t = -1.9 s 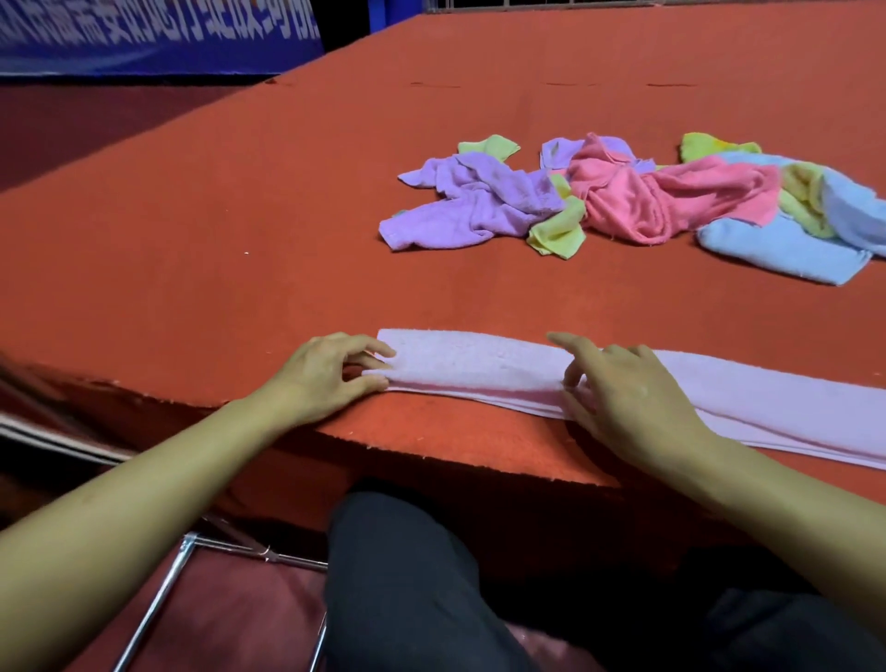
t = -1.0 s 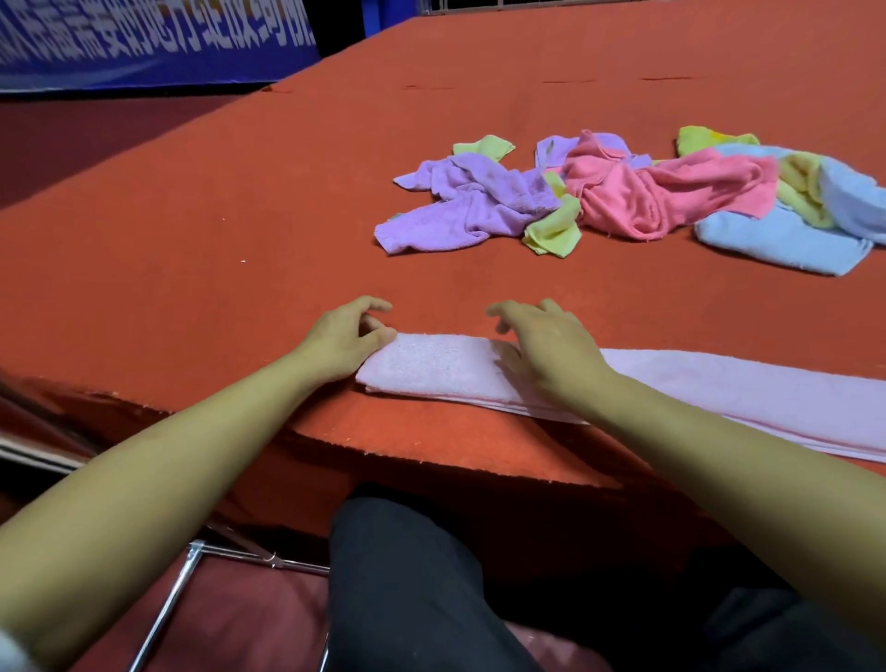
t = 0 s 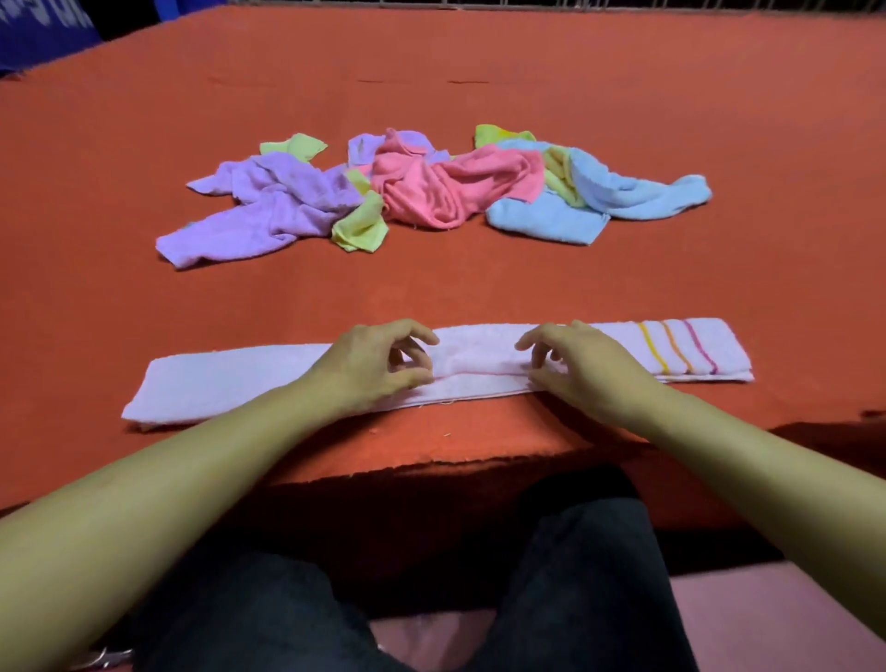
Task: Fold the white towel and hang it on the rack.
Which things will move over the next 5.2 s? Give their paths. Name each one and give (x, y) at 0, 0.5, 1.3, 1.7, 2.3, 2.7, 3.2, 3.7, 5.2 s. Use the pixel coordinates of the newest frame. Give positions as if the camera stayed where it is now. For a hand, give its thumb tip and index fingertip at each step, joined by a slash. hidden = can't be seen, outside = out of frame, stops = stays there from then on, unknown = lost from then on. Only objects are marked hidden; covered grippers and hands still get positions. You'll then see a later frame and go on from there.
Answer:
white towel with stripes: (457, 360) (470, 361) (402, 359) (445, 353) (518, 380) (555, 379) (485, 346) (452, 363) (314, 380)
left hand: (427, 379)/(435, 349) (407, 372)/(419, 336) (526, 348)/(537, 329) (602, 378)/(611, 354) (625, 326)/(632, 314) (666, 331)/(680, 309) (716, 330)/(726, 309) (739, 338)/(717, 259) (177, 376)/(141, 340)
right hand: (528, 376)/(517, 349) (557, 364)/(540, 332) (645, 373)/(634, 333) (712, 371)/(694, 344) (708, 337)/(712, 303) (737, 315)/(755, 267) (734, 337)/(756, 297) (738, 300)/(733, 259) (185, 337)/(173, 281)

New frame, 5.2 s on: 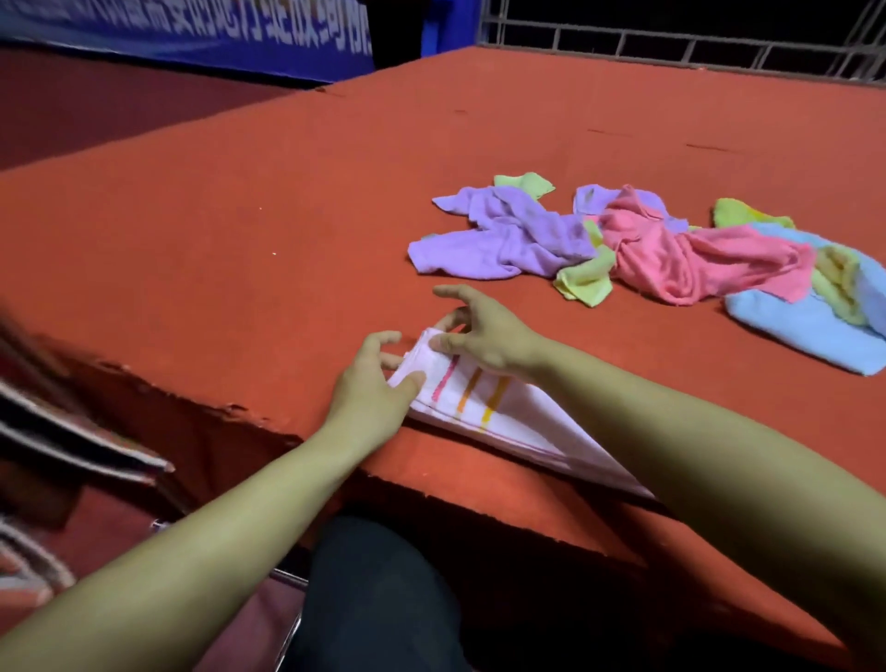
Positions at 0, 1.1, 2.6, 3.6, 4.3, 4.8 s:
white towel with stripes: (526, 423) (524, 420) (512, 393) (350, 312) outside outside
left hand: (419, 375)/(400, 334) (488, 409)/(490, 362) (715, 450)/(706, 411) (303, 154)/(245, 54) unknown
right hand: (435, 344)/(437, 292) (585, 441)/(588, 390) (737, 463)/(729, 413) (332, 146)/(247, 28) unknown

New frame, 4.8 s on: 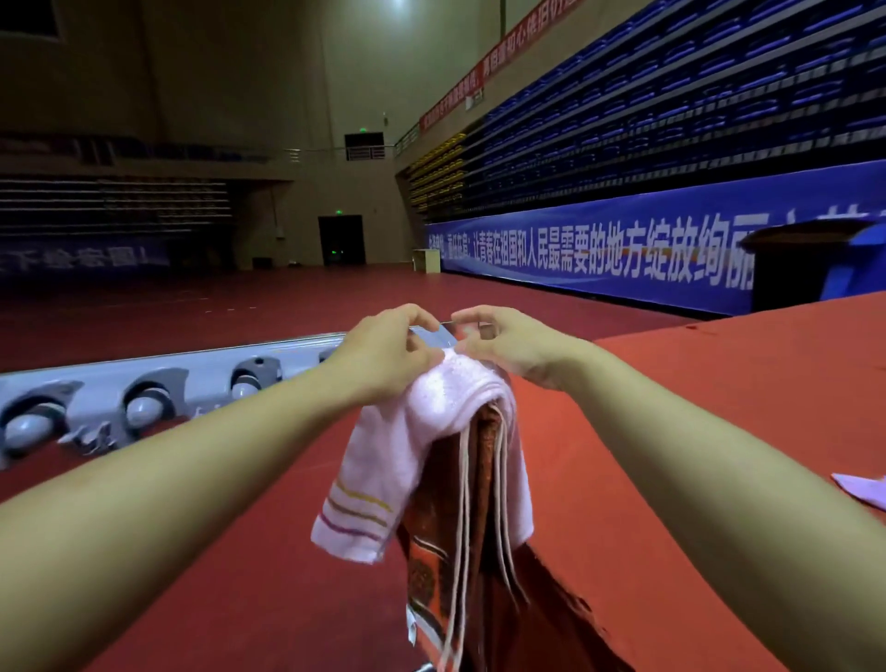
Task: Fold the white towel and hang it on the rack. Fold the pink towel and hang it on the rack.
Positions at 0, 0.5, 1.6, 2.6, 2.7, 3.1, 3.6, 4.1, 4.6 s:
white towel with stripes: (443, 402) (449, 437) (545, 559) stops
left hand: (442, 353)/(439, 328) (446, 381)/(460, 351) outside outside outside outside outside outside outside
right hand: (454, 353)/(450, 324) (479, 359)/(464, 335) outside outside outside outside unknown

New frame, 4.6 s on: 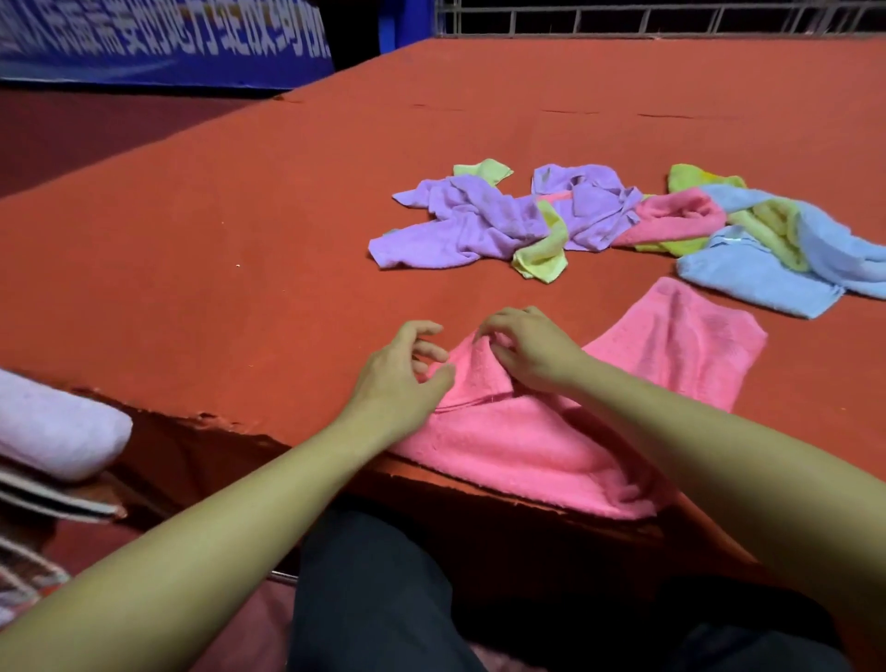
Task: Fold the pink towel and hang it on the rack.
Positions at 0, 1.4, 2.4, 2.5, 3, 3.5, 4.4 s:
pink towel: (568, 436) (516, 444) (531, 412) (537, 418) (577, 429) (683, 460) (588, 429)
left hand: (455, 366)/(443, 329) (307, 366)/(297, 342) (542, 340)/(552, 316) (600, 365)/(606, 340) (677, 396)/(678, 371) (769, 455)/(776, 374) (681, 382)/(681, 359)
right hand: (490, 343)/(475, 345) (375, 331)/(376, 293) (620, 313)/(604, 289) (687, 326)/(673, 303) (798, 330)/(818, 304) outside (850, 399)/outside

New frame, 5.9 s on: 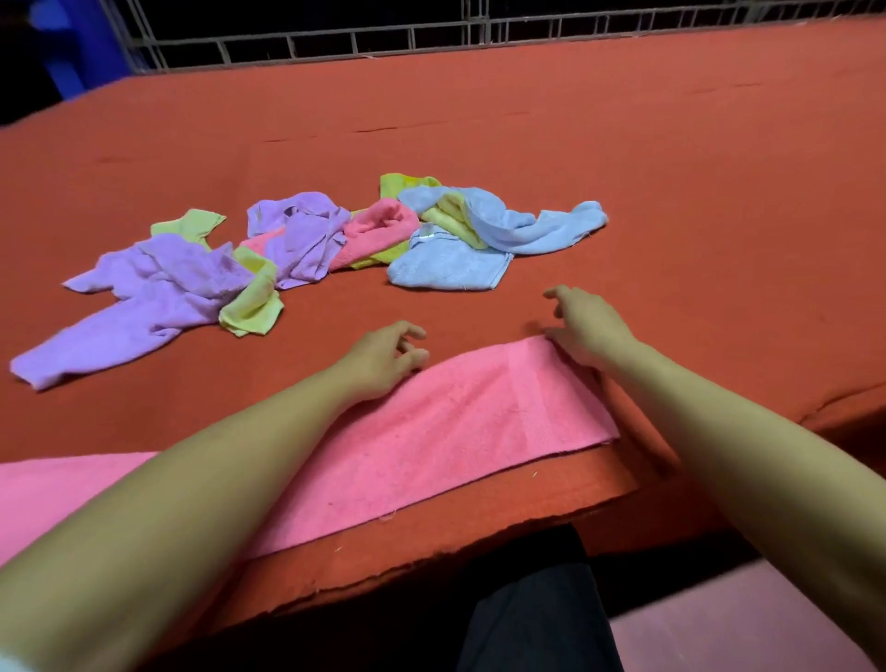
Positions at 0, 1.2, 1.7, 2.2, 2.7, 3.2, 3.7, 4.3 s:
pink towel: (339, 464) (277, 478) (286, 449) (344, 421) (306, 437) (255, 462) (283, 451) (284, 473)
left hand: (425, 356)/(423, 340) (203, 413)/(206, 393) (112, 429)/(117, 408) outside outside (202, 522)/(205, 487) (202, 505)/(217, 476) (204, 529)/(219, 506)
right hand: (550, 333)/(548, 298) (363, 403)/(349, 373) (370, 380)/(367, 356) (160, 555)/(146, 509) (176, 536)/(143, 498) (289, 509)/(268, 461) (395, 463)/(377, 428) (418, 455)/(395, 426)

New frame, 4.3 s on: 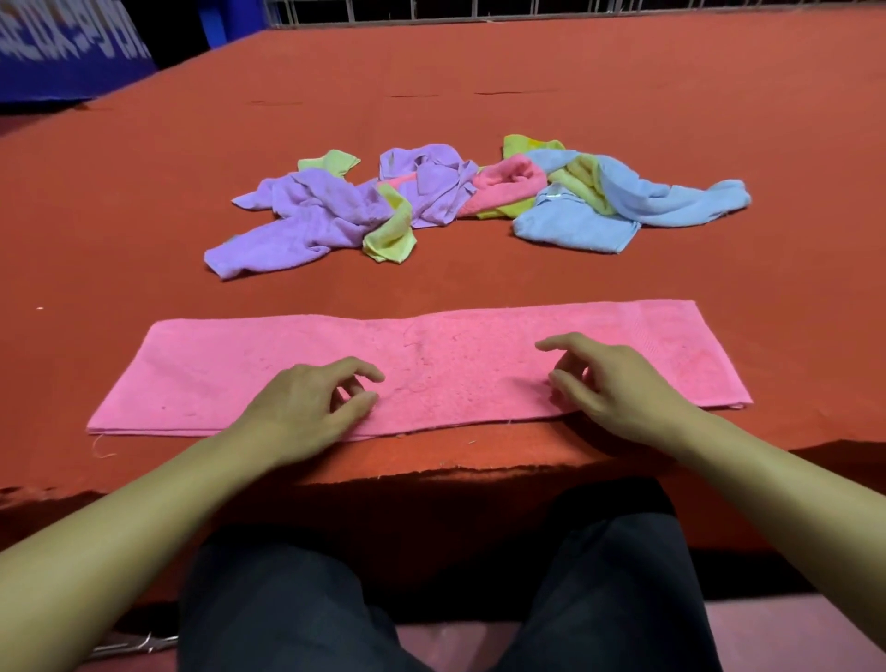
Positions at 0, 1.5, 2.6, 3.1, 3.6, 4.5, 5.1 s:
pink towel: (436, 367) (536, 382) (531, 385) (528, 382) (558, 373) (498, 388) (518, 395)
left hand: (371, 397)/(383, 383) (684, 281)/(707, 260) (701, 293)/(709, 292) (698, 316)/(700, 309) (736, 276)/(752, 263) (619, 315)/(619, 293) (645, 352)/(667, 319)
right hand: (554, 376)/(536, 347) (719, 353)/(729, 302) (732, 388)/(749, 348) (741, 391)/(758, 351) (790, 364)/(809, 322) (717, 291)/(712, 262) (788, 353)/(788, 297)

